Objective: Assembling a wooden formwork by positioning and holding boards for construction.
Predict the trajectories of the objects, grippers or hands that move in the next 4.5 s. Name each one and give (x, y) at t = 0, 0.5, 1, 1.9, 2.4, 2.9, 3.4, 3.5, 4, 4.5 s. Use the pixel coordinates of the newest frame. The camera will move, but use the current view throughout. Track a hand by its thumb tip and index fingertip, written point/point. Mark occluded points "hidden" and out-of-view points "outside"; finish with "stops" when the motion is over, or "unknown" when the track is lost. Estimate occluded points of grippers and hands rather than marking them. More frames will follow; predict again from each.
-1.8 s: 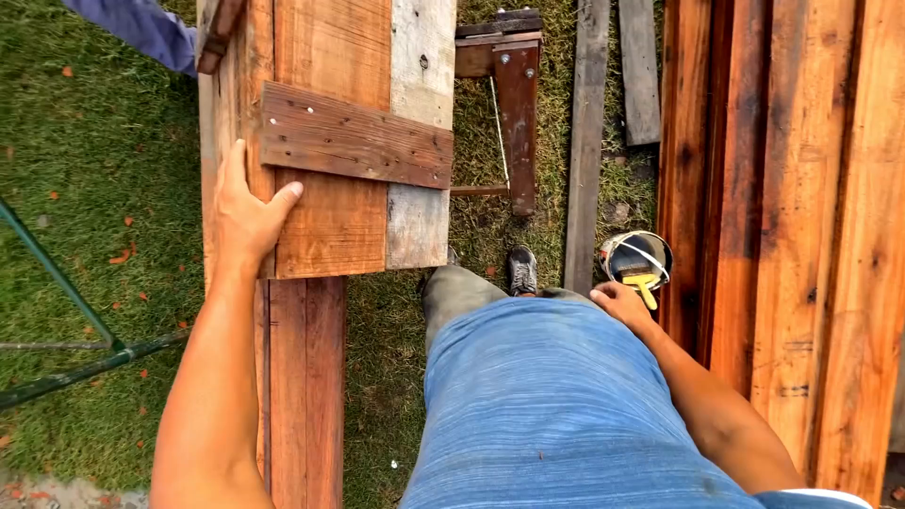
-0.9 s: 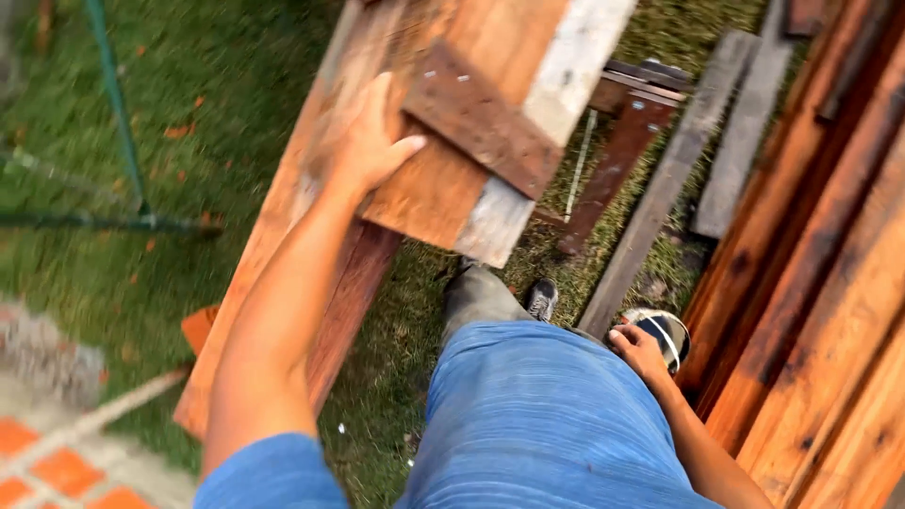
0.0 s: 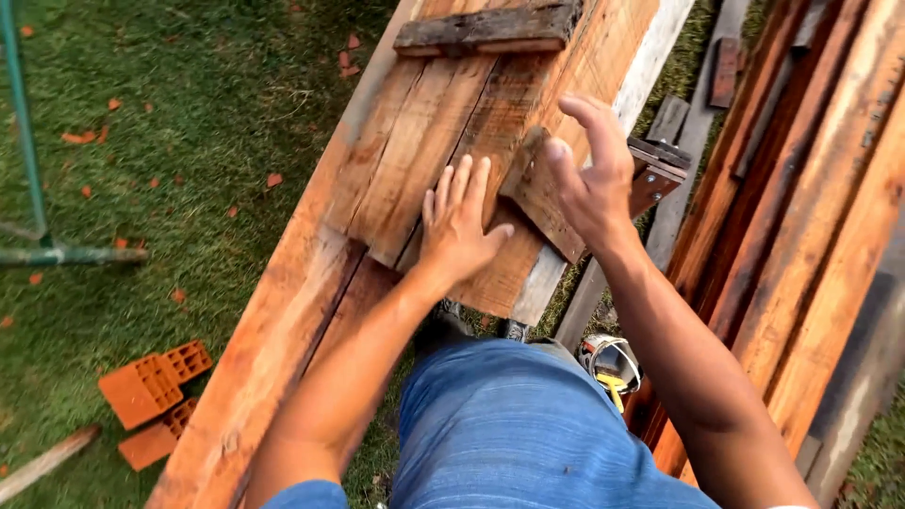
wooden formwork box with cross battens: (509, 120) (473, 89) (564, 57) (548, 63) (568, 67) stops
right hand: (553, 140)/(561, 97) (448, 118)/(455, 109) (467, 123)/(471, 117) (462, 128)/(464, 121) (460, 132)/(463, 122) (465, 127)/(465, 121) (468, 124)/(465, 118) (466, 124)/(465, 116) (467, 125)/(466, 117) (497, 115)/(499, 96)

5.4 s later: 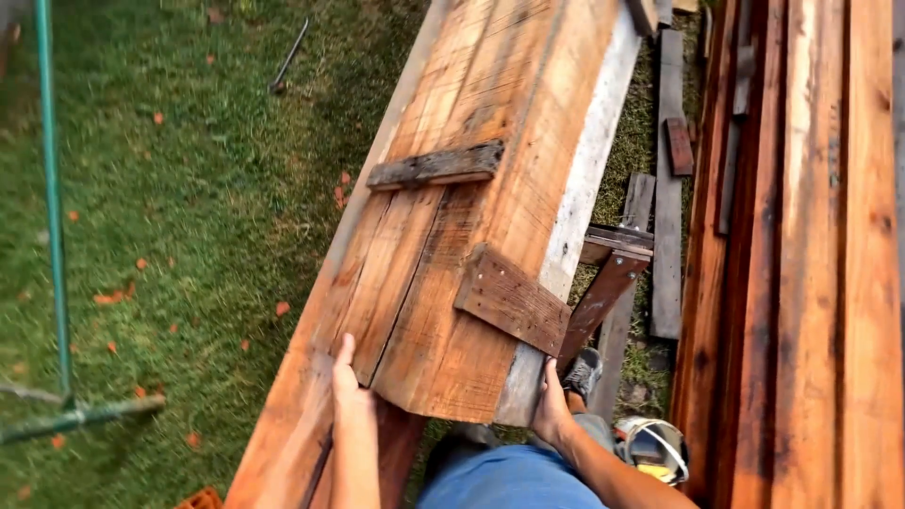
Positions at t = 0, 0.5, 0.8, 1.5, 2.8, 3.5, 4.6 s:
wooden formwork box with cross battens: (488, 198) (505, 230) (538, 220) (540, 217) (543, 289) (610, 238) (633, 264)
left hand: (349, 332)/(368, 330) (384, 346)/(392, 343) (423, 362)/(431, 358) (504, 372)/(473, 318) (553, 364)/(548, 295) (555, 369)/(548, 302) (565, 368)/(555, 302)
right hand: (554, 359)/(514, 366) (588, 362)/(565, 377) (617, 367)/(581, 374) (615, 372)/(594, 392) (607, 367)/(577, 385) (611, 433)/(611, 439) outside

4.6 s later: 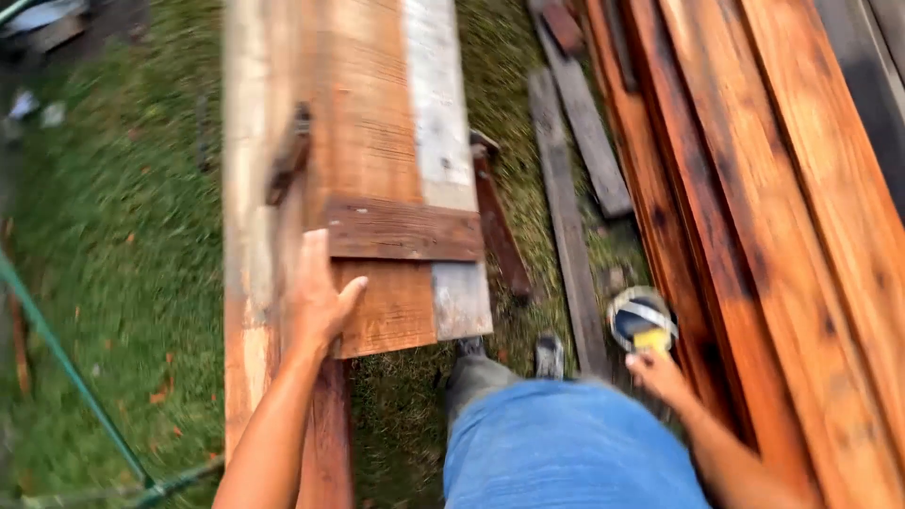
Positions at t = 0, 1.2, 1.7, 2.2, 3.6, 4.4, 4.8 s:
wooden formwork box with cross battens: (375, 170) hidden hidden (362, 141) (399, 108) (396, 120) (417, 201)
right hand: (626, 357)/(630, 362) (640, 384)/(637, 382) (649, 413)/(638, 420) (661, 402)/(645, 398) (296, 333)/(290, 311) (294, 334)/(288, 310) (288, 330)/(289, 304)

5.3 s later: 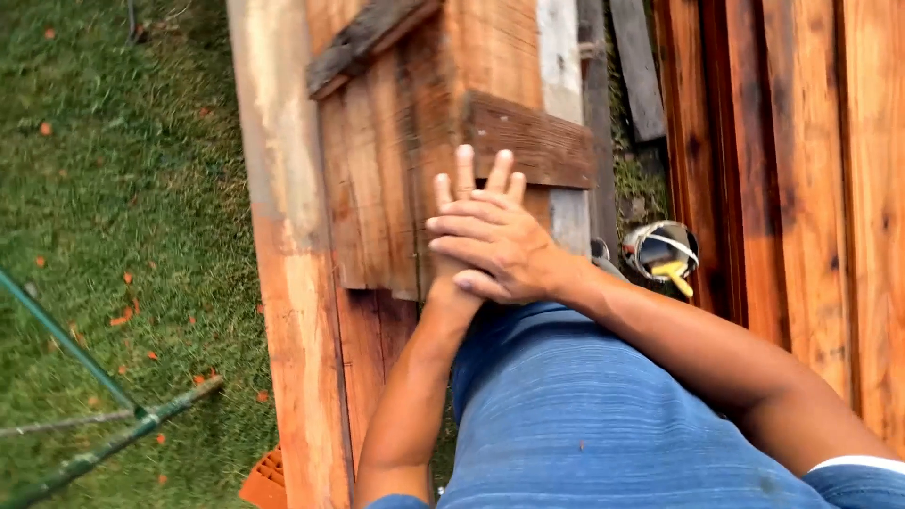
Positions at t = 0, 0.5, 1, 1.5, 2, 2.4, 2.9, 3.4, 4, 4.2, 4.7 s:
wooden formwork box with cross battens: (452, 127) (433, 141) (427, 103) (442, 97) (441, 69) (438, 81) (438, 81) (443, 88) (442, 63) (431, 46) (447, 63)
left hand: (515, 212)/(518, 166) (520, 222)/(528, 173) (601, 259)/(597, 215) (575, 254)/(574, 227) (584, 237)/(577, 216) (524, 260)/(479, 273) (457, 303)/(425, 326) (451, 277)/(426, 263) (473, 259)/(426, 235) (479, 257)/(440, 230) (436, 257)/(421, 223)
right hand: (453, 283)/(428, 244) (613, 286)/(603, 267) (714, 267)/(707, 251) (718, 220)/(713, 219) (722, 161)/(716, 167) (731, 125)/(726, 132) (715, 164)/(710, 160) (714, 176)/(708, 171) (623, 189)/(617, 194) (590, 205)/(566, 235) (582, 187)/(580, 208)

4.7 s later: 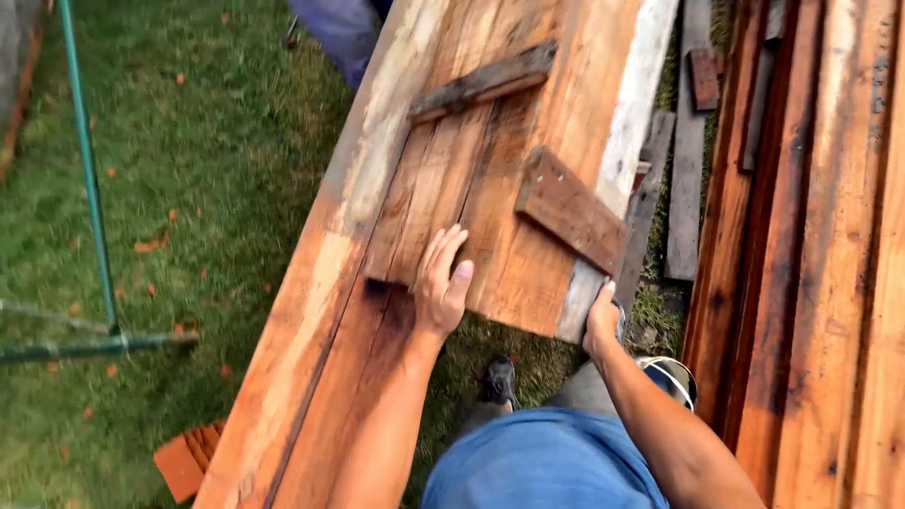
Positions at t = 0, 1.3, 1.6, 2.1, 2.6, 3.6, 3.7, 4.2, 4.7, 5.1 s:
wooden formwork box with cross battens: (523, 148) (522, 150) (524, 153) (527, 126) (525, 143) (525, 140) (524, 141) (525, 141) (524, 144) (520, 147)
left hand: (469, 263)/(466, 235) (463, 259)/(464, 228) (473, 260)/(466, 226) (453, 239)/(444, 214) (459, 234)/(437, 211) stops

